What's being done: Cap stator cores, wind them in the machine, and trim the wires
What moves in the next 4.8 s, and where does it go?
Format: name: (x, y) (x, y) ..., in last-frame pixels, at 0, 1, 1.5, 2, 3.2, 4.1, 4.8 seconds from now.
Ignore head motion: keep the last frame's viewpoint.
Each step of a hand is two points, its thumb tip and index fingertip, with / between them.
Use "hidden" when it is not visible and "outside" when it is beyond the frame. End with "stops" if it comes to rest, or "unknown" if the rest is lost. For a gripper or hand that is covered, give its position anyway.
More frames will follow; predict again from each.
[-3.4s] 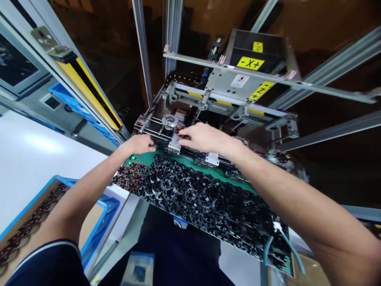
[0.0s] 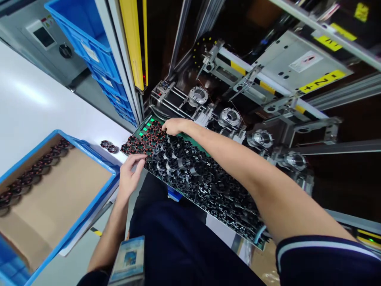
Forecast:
black-capped steel stator core: hidden hidden hidden outside (305, 169) (328, 190) outside
black-capped steel stator core: hidden hidden hidden outside hidden (251, 142) (295, 215)
left hand: (144, 160)/(146, 158) (217, 223)/(200, 204) (227, 243)/(205, 222) (255, 269)/(242, 250) unknown
right hand: (162, 135)/(162, 133) (310, 268)/(313, 269) unknown

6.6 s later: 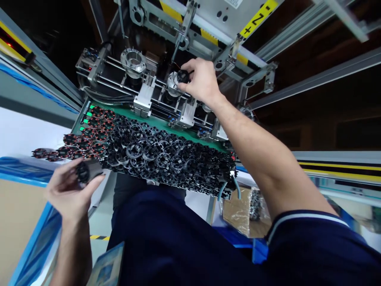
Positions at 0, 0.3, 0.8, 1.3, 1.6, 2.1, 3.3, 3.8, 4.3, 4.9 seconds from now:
black-capped steel stator core: (89, 172) (71, 181) (76, 201) (113, 90) (129, 53) (131, 55) hidden hidden hidden (140, 54)
left hand: (100, 174)/(78, 158) (88, 180)/(65, 171) (82, 185)/(114, 168) (95, 188)/(118, 180) (123, 185)/(126, 188) (124, 178)/(128, 179) (148, 175)/(148, 172) (165, 181)/(154, 180) unknown
right hand: (171, 86)/(176, 70) (174, 90)/(178, 73) (147, 136)/(142, 102) (130, 100)/(127, 75) (136, 64)/(132, 46) (136, 67)/(132, 53) (251, 199)/(253, 198) (241, 196)/(244, 195) (245, 195)/(245, 196) (307, 254)/(301, 230)

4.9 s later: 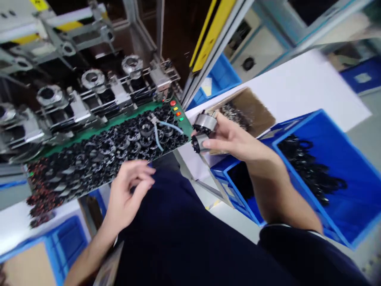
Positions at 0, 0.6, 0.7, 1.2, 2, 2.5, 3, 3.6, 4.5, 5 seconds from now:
black-capped steel stator core: (201, 143) (134, 176) (131, 159) (110, 79) (82, 106) (86, 135) (77, 132) (112, 92) (130, 54) (132, 60)
black-capped steel stator core: (205, 125) (108, 164) (91, 159) (55, 98) (44, 121) (39, 158) (47, 146) (73, 110) (66, 178) (60, 227)
left hand: (147, 180)/(142, 168) (104, 167)/(103, 163) (85, 162)/(87, 153) (77, 105)/(57, 93) (37, 121)/(40, 113) (20, 165)/(59, 143) (34, 139)/(59, 131) (89, 115)/(75, 101) unknown
right hand: (201, 145)/(201, 127) (140, 172)/(129, 149) (140, 157)/(132, 145) (104, 97)/(108, 79) (70, 103)/(87, 97) (74, 145)/(83, 117) (73, 137)/(80, 115) (108, 99)/(112, 83) (123, 68)/(128, 52) (134, 74)/(127, 59)

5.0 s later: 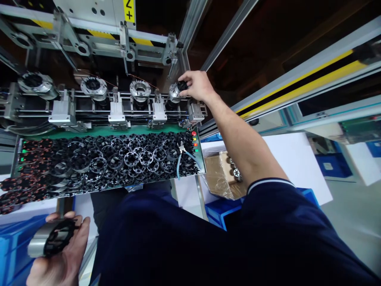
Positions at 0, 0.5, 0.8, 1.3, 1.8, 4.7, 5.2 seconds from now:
black-capped steel stator core: (52, 238) (86, 220) (90, 205) (107, 183) (140, 82) (140, 87) (140, 87)
copper-wound stator: hidden hidden hidden hidden hidden outside (9, 229)
left hand: (54, 247)/(56, 215) (79, 227)/(84, 204) (83, 211)/(95, 203) (100, 185)/(113, 178) (50, 97)/(30, 86) (9, 211)/(7, 208) unknown
right hand: (177, 97)/(176, 83) (180, 97)/(176, 84) (182, 98)/(175, 86) (112, 201)/(71, 196) (133, 90)/(135, 76) (193, 158)/(196, 153) (193, 158)/(196, 153)

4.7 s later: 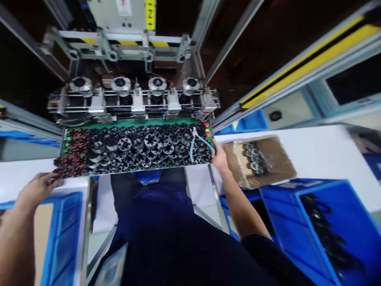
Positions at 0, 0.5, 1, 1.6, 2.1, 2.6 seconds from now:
blue-handled wire cutters: (197, 140) (197, 140) (198, 138) (218, 166) (162, 196) (151, 192)
copper-wound stator: (52, 180) (68, 184) (90, 191) (131, 195) (136, 200) (133, 201)
right hand: (207, 148)/(210, 143) (207, 148)/(211, 143) (206, 137)/(206, 135) (241, 167)/(224, 149) (147, 203)/(145, 198) (136, 206)/(141, 201)

